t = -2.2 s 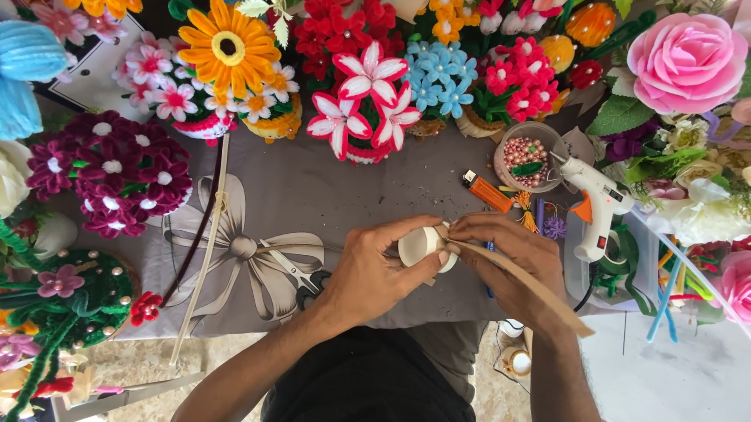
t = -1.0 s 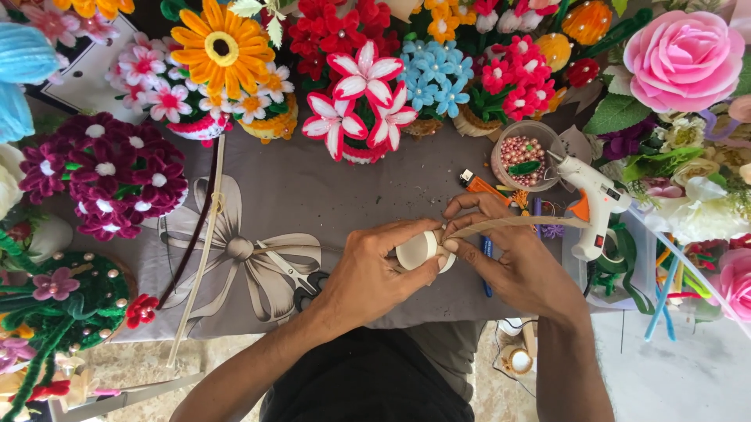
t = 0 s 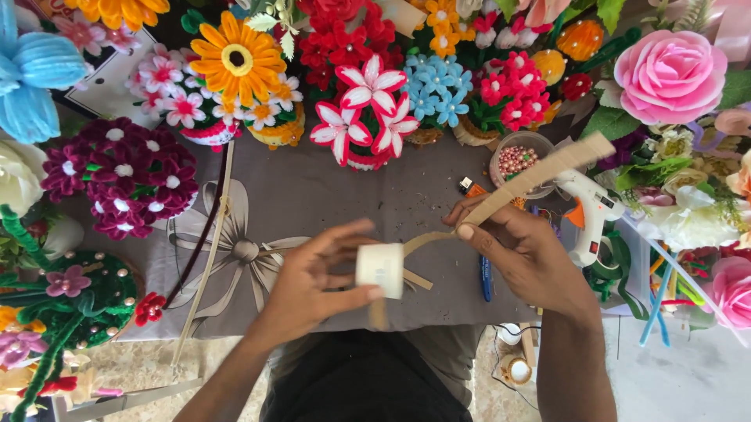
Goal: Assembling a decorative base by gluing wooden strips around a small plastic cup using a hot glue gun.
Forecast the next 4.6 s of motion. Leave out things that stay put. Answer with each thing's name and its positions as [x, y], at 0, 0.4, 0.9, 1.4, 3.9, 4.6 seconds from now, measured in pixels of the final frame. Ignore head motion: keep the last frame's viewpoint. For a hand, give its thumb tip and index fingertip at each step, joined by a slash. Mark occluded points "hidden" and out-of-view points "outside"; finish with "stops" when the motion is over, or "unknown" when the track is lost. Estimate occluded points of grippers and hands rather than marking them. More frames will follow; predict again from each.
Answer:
small white plastic cup: [379, 271] [312, 228] [303, 212] stops
brown cardboard strip: [472, 222] [463, 219] [460, 219] [437, 222] [240, 280] [278, 275]
black-handled scissors: [308, 286] [308, 286] [308, 286] [308, 286] [308, 286] [318, 318]
left hand: [380, 301]/[370, 225] [323, 250]/[305, 206] [314, 235]/[297, 229] [382, 269]/[372, 233] [231, 294]/[236, 291] [275, 274]/[282, 281]
right hand: [464, 234]/[449, 228] [460, 229]/[446, 227] [453, 232]/[440, 230] [432, 228]/[415, 228] unknown

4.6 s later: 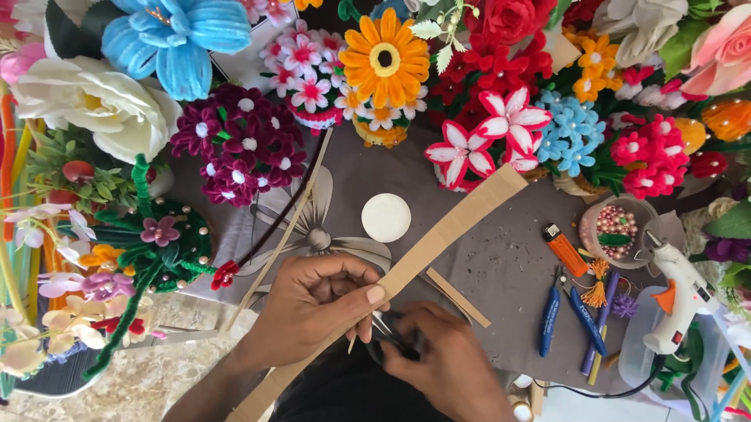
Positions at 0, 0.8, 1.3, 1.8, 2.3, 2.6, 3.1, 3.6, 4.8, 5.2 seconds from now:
brown cardboard strip: [381, 291] [479, 281] [482, 286] [479, 289] [470, 288] [420, 305] [306, 336] [318, 329] [338, 260] [336, 271]
short cardboard strip piece: hidden hidden hidden hidden hidden [534, 225] [534, 225] [534, 225] [544, 214] [532, 264]
black-handled scissors: [387, 332] [526, 353] [515, 340] [515, 340] [513, 334] [512, 330] [495, 308] [487, 299] stops
left hand: [381, 291]/[381, 296] [518, 282]/[516, 288] [517, 287]/[513, 295] [517, 288]/[513, 295] [514, 281]/[510, 288] [517, 287]/[512, 292] [399, 277]/[404, 279] [373, 247]/[375, 245] [365, 235]/[354, 226] [504, 348]/[506, 302]
right hand: [388, 346]/[402, 338] [531, 379]/[520, 381] [520, 357]/[522, 373] [515, 359]/[525, 374] [516, 353]/[529, 370] [519, 350]/[529, 368] [508, 337]/[520, 323] [503, 315]/[518, 305] [530, 262]/[535, 257] [563, 335]/[561, 332]

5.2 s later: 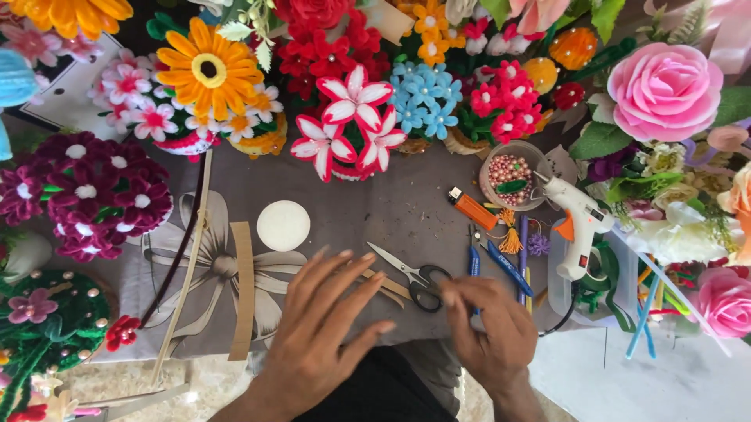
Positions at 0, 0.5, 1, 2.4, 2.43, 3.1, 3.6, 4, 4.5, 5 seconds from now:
short cardboard strip piece: [423, 233] [418, 306] [417, 301] [419, 300] [419, 298] [425, 285] [416, 282] [415, 282] [420, 290] [421, 294]
left hand: [394, 324]/[378, 279] [414, 321]/[411, 335] [402, 306]/[411, 325] [413, 277]/[414, 257] [412, 272]/[412, 252] [414, 249]/[413, 231] [404, 253]/[406, 238] [402, 252]/[404, 234] [394, 251]/[395, 231] [391, 251]/[395, 237]
right hand: [449, 293]/[449, 291] [428, 289]/[427, 310] [437, 271]/[435, 276] [408, 297]/[412, 317] [408, 296]/[412, 316] [420, 291]/[426, 314] [415, 298]/[418, 317] [418, 301]/[423, 321] [419, 305]/[426, 325] [423, 307]/[430, 325]

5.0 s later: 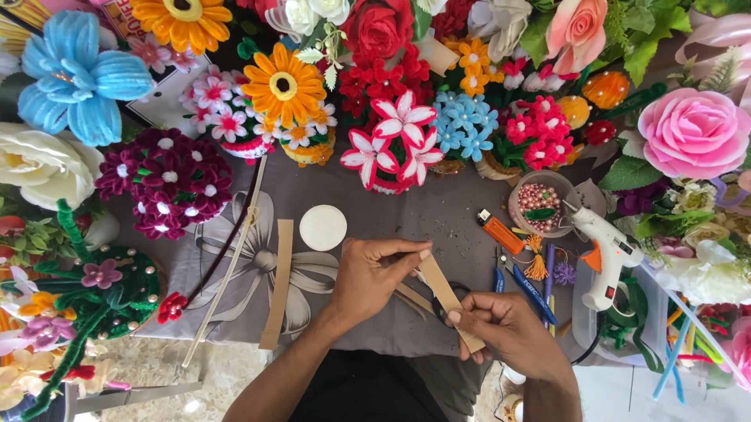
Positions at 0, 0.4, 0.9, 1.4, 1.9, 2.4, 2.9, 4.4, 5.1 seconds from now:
short cardboard strip piece: [449, 301] [445, 281] [478, 266] [461, 268] [453, 265] [447, 276] [438, 316] [431, 262] [434, 259]
left hand: [427, 254]/[431, 242] [420, 253]/[422, 240] [431, 278]/[434, 272] [441, 286]/[439, 294] [436, 294]/[436, 292] [434, 292]/[428, 298] [461, 304]/[457, 296] [468, 252]/[452, 233] [473, 249]/[458, 231]
right hand: [451, 314]/[455, 333] [458, 304]/[458, 319] [468, 272]/[473, 257] [443, 275]/[443, 279] [461, 246]/[459, 275] [488, 255]/[482, 246] [501, 293]/[490, 284] [561, 344]/[565, 351] [556, 343]/[562, 351]

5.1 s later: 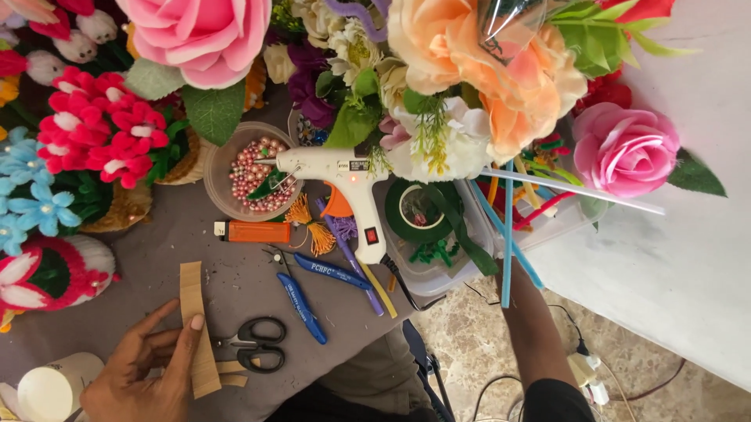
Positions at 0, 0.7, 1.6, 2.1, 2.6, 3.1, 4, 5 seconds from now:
short cardboard strip piece: [195, 329] [192, 328] [168, 335] stops
long brown cardboard strip: hidden [515, 316] outside outside outside outside outside outside
left hand: [193, 311]/[171, 298] [185, 335]/[161, 312] outside outside outside outside outside outside
right hand: [482, 224]/[493, 227] [506, 338]/[507, 336] outside outside/[344, 395] outside outside [151, 421]/[152, 403] outside/[128, 408]

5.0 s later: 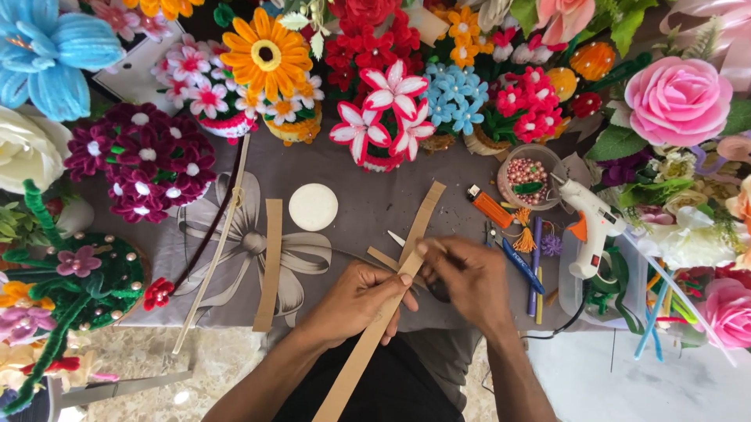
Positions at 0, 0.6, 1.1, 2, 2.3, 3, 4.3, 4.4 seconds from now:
long brown cardboard strip: [374, 329] [373, 331] [372, 326] [363, 322] [368, 325] [359, 326] [353, 314] [355, 311]
left hand: [414, 276]/[417, 313] [414, 281]/[421, 306] [408, 279]/[416, 303] [409, 279]/[419, 295] [408, 277]/[421, 298] [399, 268]/[415, 284] [373, 262]/[392, 267] [375, 259]/[394, 264]
right hand: [422, 255]/[416, 246] [436, 245]/[436, 241] [442, 238]/[443, 240] [420, 254]/[421, 258] [407, 269]/[407, 261] [410, 244]/[418, 274] [413, 226]/[421, 229] [420, 222]/[429, 226]

